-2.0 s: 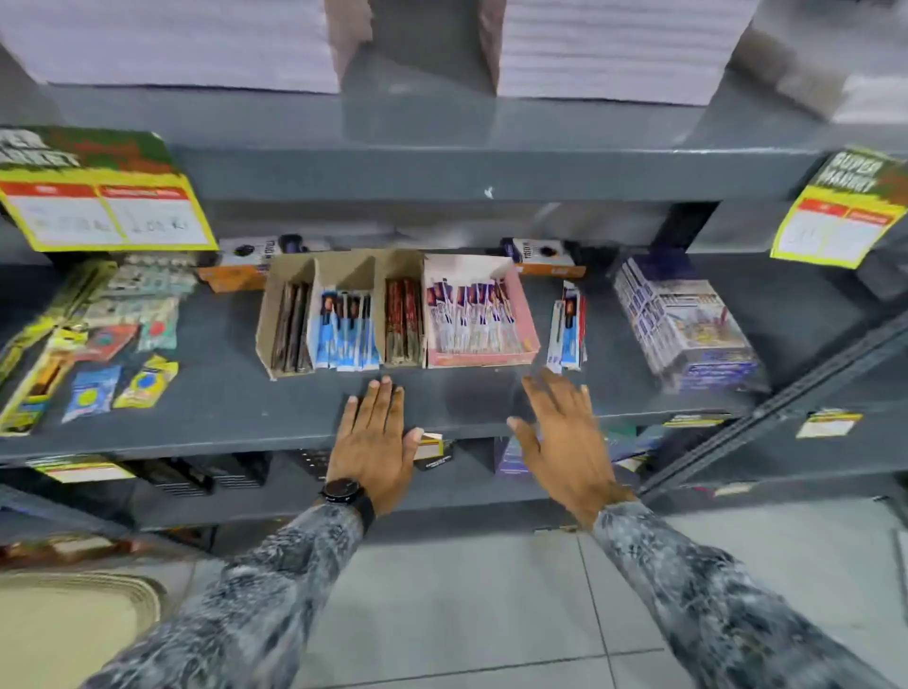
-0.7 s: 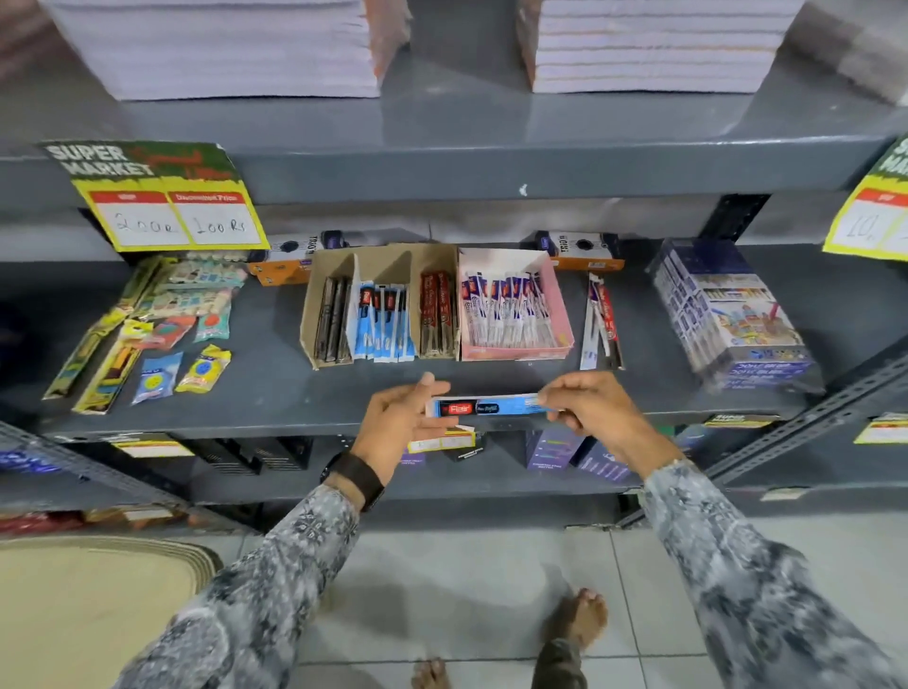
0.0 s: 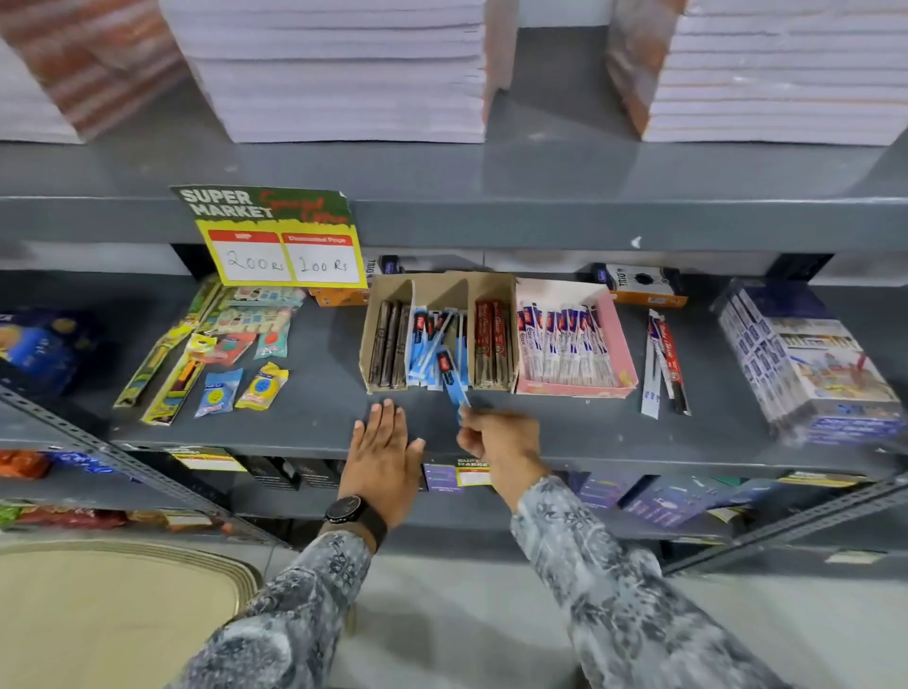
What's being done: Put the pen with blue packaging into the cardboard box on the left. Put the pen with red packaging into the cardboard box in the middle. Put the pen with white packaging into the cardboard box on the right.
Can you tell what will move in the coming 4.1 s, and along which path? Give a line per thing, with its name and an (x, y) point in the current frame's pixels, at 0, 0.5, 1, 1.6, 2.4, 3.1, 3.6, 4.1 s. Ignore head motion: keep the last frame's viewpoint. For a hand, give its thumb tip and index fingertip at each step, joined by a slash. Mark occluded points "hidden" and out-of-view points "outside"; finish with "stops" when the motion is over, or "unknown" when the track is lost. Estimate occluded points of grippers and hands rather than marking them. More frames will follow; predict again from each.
pen in blue packaging: (454, 384) (456, 363) stops
pen in red packaging: (672, 362) (672, 362) (672, 362) (666, 355) (517, 420) (501, 353) (513, 344) (513, 344)
left hand: (415, 440)/(396, 407) (417, 440)/(397, 409) (420, 441)/(397, 409) (445, 445)/(429, 411) (461, 405)/(460, 402) (447, 461)/(432, 420) stops
right hand: (453, 420)/(460, 422) (461, 419)/(461, 397) (538, 441)/(536, 417) (700, 405)/(698, 407) (562, 451)/(565, 437) (486, 378)/(497, 387) (523, 436)/(509, 431) (579, 420)/(568, 405)

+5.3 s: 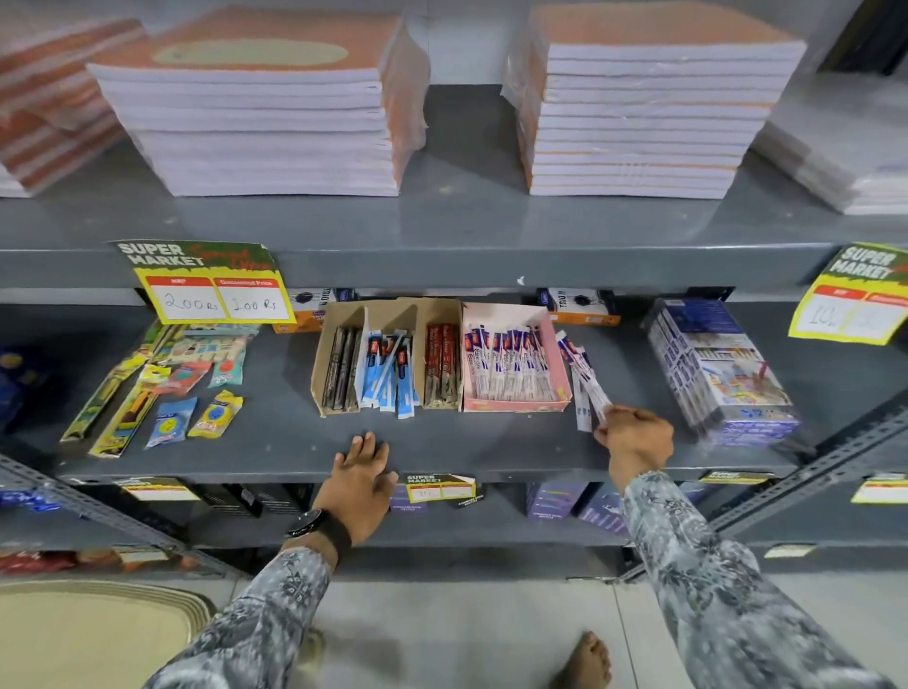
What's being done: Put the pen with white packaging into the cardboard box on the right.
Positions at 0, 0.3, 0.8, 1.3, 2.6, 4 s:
pen in white packaging: (589, 381) (596, 351) (458, 416) (460, 417) hidden hidden
pen in white packaging: hidden hidden (593, 396) (593, 396) (592, 383) (462, 419)
left hand: (390, 469)/(383, 437) (398, 430)/(391, 417) (407, 413)/(412, 410) (409, 407)/(409, 404) (419, 470)/(401, 427) (410, 413)/(413, 412)
right hand: (613, 418)/(606, 413) (618, 381)/(614, 370) (496, 441)/(495, 429) (503, 425)/(502, 420) (581, 407)/(597, 422) (508, 427)/(507, 422)

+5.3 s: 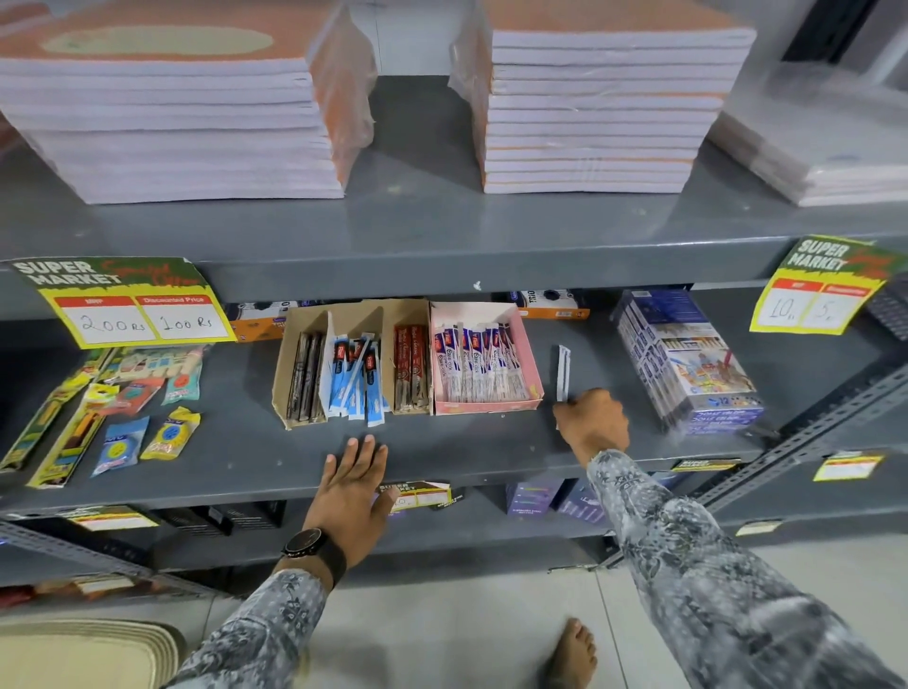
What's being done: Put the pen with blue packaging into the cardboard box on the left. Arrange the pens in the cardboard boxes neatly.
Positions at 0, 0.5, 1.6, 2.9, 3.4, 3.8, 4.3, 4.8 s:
pen in blue packaging: (563, 376) (439, 425) (348, 358) hidden hidden hidden hidden hidden
left hand: (390, 485)/(379, 438) (359, 426)/(380, 435) (337, 484)/(326, 451) (449, 389)/(436, 349) (442, 392)/(435, 346) (374, 402)/(366, 352) (362, 413)/(358, 355) (329, 427)/(316, 361)
right hand: (564, 408)/(574, 415) (487, 430)/(479, 423) (387, 374)/(381, 374) (472, 390)/(478, 363) (443, 392)/(448, 351) (426, 406)/(402, 371) (422, 409)/(417, 391) (348, 412)/(336, 398)

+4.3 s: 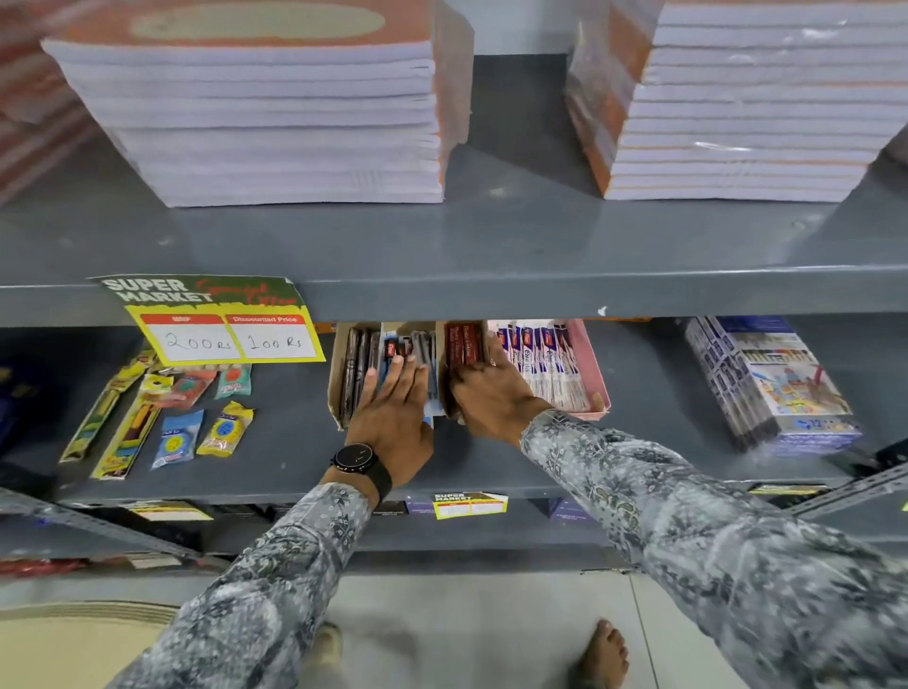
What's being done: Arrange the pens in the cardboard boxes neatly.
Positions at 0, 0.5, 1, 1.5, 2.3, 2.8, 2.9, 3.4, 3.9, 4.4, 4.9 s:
left hand: (421, 420)/(417, 359) (387, 432)/(373, 363) (361, 432)/(368, 364) (361, 430)/(366, 363) (359, 432)/(370, 362) (362, 430)/(369, 365) (365, 429)/(369, 366) (361, 436)/(368, 365) (360, 436)/(370, 365) (359, 436)/(371, 365) (366, 437)/(372, 366)
right hand: (480, 415)/(473, 395) (407, 418)/(394, 402) (407, 357)/(414, 362) (427, 358)/(429, 345) (405, 364)/(409, 354) (404, 364)/(405, 353) (400, 391)/(399, 359) (415, 418)/(404, 365) (426, 468)/(427, 422) (403, 452)/(395, 404) (382, 427)/(394, 377)

